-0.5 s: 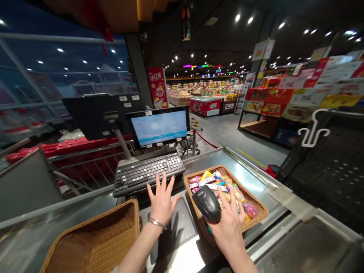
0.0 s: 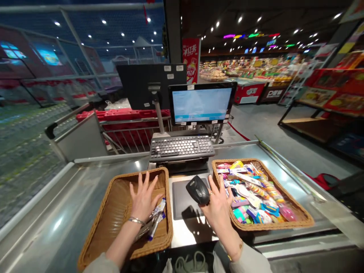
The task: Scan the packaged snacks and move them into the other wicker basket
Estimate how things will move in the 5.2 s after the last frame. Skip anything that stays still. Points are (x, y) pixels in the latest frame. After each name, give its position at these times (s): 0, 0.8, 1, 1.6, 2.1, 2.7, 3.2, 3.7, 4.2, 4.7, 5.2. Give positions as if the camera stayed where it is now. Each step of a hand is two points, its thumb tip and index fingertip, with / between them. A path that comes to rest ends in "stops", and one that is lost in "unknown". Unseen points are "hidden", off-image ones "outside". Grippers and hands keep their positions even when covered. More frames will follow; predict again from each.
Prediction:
black handheld barcode scanner: (198, 190) (190, 198) (192, 197) (195, 198) (194, 199) (193, 197) (193, 196) (197, 193) stops
white and blue snack stick packet: (158, 219) (158, 219) (158, 219) (156, 223) (156, 217) (149, 195) (164, 180) (178, 174) (181, 172) stops
left hand: (159, 191)/(158, 177) (154, 216)/(155, 204) (158, 214)/(156, 206) (156, 211)/(159, 210) (152, 215)/(153, 212) (143, 199)/(141, 199) (158, 186)/(155, 186) (171, 179)/(168, 180) (174, 177)/(172, 178) stops
right hand: (206, 199)/(202, 189) (194, 203)/(195, 200) (196, 203)/(196, 199) (199, 204)/(199, 201) (198, 204)/(199, 203) (197, 202)/(197, 200) (198, 201)/(198, 198) (204, 200)/(201, 196) stops

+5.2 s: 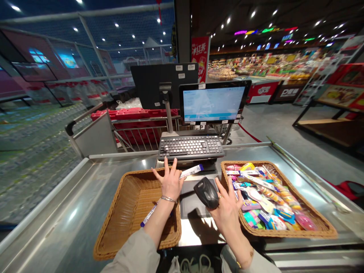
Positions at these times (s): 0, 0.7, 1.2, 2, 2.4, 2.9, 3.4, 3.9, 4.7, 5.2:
black handheld barcode scanner: (206, 193) (207, 193) (213, 194) (235, 198) (249, 199) (273, 204) (296, 208) (277, 199) (214, 192) (193, 197)
white and blue snack stick packet: (191, 171) (191, 170) (198, 172) (217, 174) (227, 181) (238, 186) (251, 194) (241, 189) (248, 196) (248, 196)
left hand: (185, 175)/(183, 177) (185, 174)/(183, 176) (191, 176)/(189, 175) (214, 175)/(213, 174) (226, 181)/(225, 179) (236, 183)/(238, 181) (250, 187)/(253, 184) (236, 181)/(243, 172) (168, 189)/(169, 179) (151, 204)/(151, 198)
right hand: (212, 200)/(211, 195) (213, 200)/(211, 194) (221, 201)/(218, 195) (240, 205)/(239, 199) (250, 206)/(255, 200) (273, 209)/(278, 208) (297, 215)/(301, 213) (275, 204)/(279, 204) (216, 200)/(217, 199) (192, 203)/(197, 202)

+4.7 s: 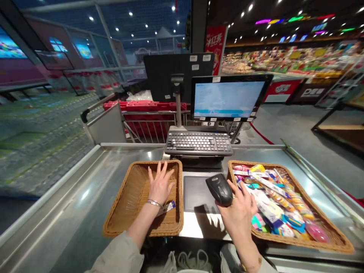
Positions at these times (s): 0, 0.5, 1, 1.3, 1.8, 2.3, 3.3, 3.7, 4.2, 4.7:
black handheld barcode scanner: (219, 189) (197, 192) (195, 192) (198, 191) (201, 191) (208, 192) stops
white and blue snack stick packet: hidden (159, 198) (162, 196) (163, 194) (160, 190) (160, 191) (162, 197) (163, 196) (162, 186) (166, 173)
left hand: (173, 182)/(174, 172) (155, 193)/(156, 188) (159, 205)/(160, 196) (157, 201)/(159, 197) (157, 195)/(154, 190) (163, 190)/(166, 191) (159, 200)/(160, 190) (159, 197)/(158, 193) (158, 187)/(156, 186) (160, 177)/(158, 179)
right hand: (221, 198)/(221, 196) (196, 197)/(201, 197) (195, 196)/(199, 198) (198, 195)/(201, 195) (201, 196)/(205, 196) (208, 197)/(211, 197) (208, 195)/(211, 195) (209, 196)/(212, 198) (208, 196)/(210, 194) (209, 196)/(210, 193)

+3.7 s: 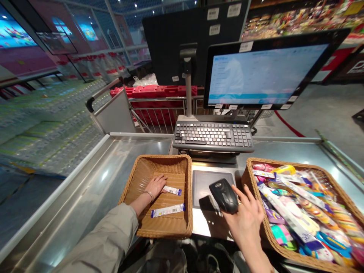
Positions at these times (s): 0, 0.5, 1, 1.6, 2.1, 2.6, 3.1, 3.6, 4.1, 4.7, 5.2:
black handheld barcode scanner: (224, 196) (222, 195) (222, 196) (227, 197) (226, 199) (228, 200) (230, 201) (232, 204) (236, 205) (265, 204) (311, 211)
white and blue snack stick packet: (171, 190) (170, 181) (174, 172) (202, 169) (206, 170) (208, 169) (209, 169) (210, 171) (213, 171) (233, 170) (264, 176)
left hand: (167, 191)/(166, 186) (166, 182)/(163, 180) (167, 175)/(165, 177) (192, 170)/(191, 172) (195, 171)/(195, 174) (197, 171)/(196, 173) (199, 171)/(198, 174) (201, 173)/(198, 173) (205, 174)/(200, 174) (219, 171)/(217, 172) (249, 179)/(244, 176)
right hand: (224, 202)/(228, 204) (222, 203)/(225, 199) (225, 205)/(226, 200) (233, 209)/(231, 199) (233, 211)/(229, 199) (236, 211)/(231, 200) (237, 213)/(233, 201) (240, 216)/(235, 205) (242, 215)/(240, 206) (267, 214)/(268, 207) (302, 216)/(314, 213)

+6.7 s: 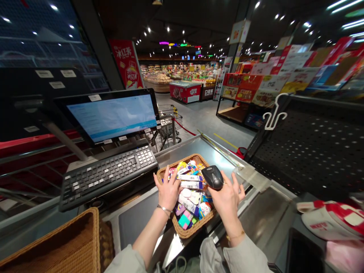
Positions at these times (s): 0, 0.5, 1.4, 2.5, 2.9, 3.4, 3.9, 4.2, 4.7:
black handheld barcode scanner: (212, 177) (203, 178) (132, 221) (117, 238) (119, 237) (121, 238) (124, 238) (126, 236) (132, 232)
left hand: (182, 185)/(181, 183) (171, 190)/(169, 175) outside/(56, 251) outside outside outside outside outside outside/(77, 260)
right hand: (210, 182)/(213, 179) (202, 184)/(205, 178) (137, 231)/(135, 217) (117, 247)/(123, 241) (118, 247)/(125, 243) (120, 247)/(126, 242) (126, 248)/(129, 242) (129, 247)/(130, 236) (136, 243)/(134, 231)

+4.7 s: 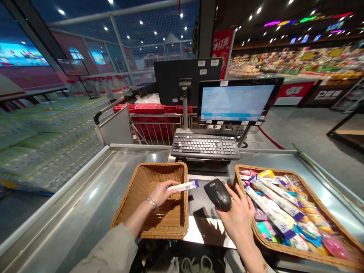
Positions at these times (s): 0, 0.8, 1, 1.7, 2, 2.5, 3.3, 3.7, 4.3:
black handheld barcode scanner: (218, 195) (223, 197) (225, 197) (233, 195) (233, 195) (230, 196) (237, 197) (255, 199) (294, 207)
white and blue snack stick packet: (183, 187) (190, 180) (195, 176) (212, 169) (213, 169) (214, 169) (218, 167) (231, 169) (259, 173)
left hand: (177, 191)/(178, 185) (180, 185)/(182, 181) (186, 182)/(186, 177) (201, 172)/(202, 167) unknown
right hand: (221, 205)/(220, 196) (226, 208)/(225, 200) (229, 207)/(228, 198) (237, 204)/(236, 195) (237, 203)/(236, 195) (235, 205)/(233, 197) (242, 207)/(240, 195) (255, 206)/(258, 193) (287, 209)/(304, 200)

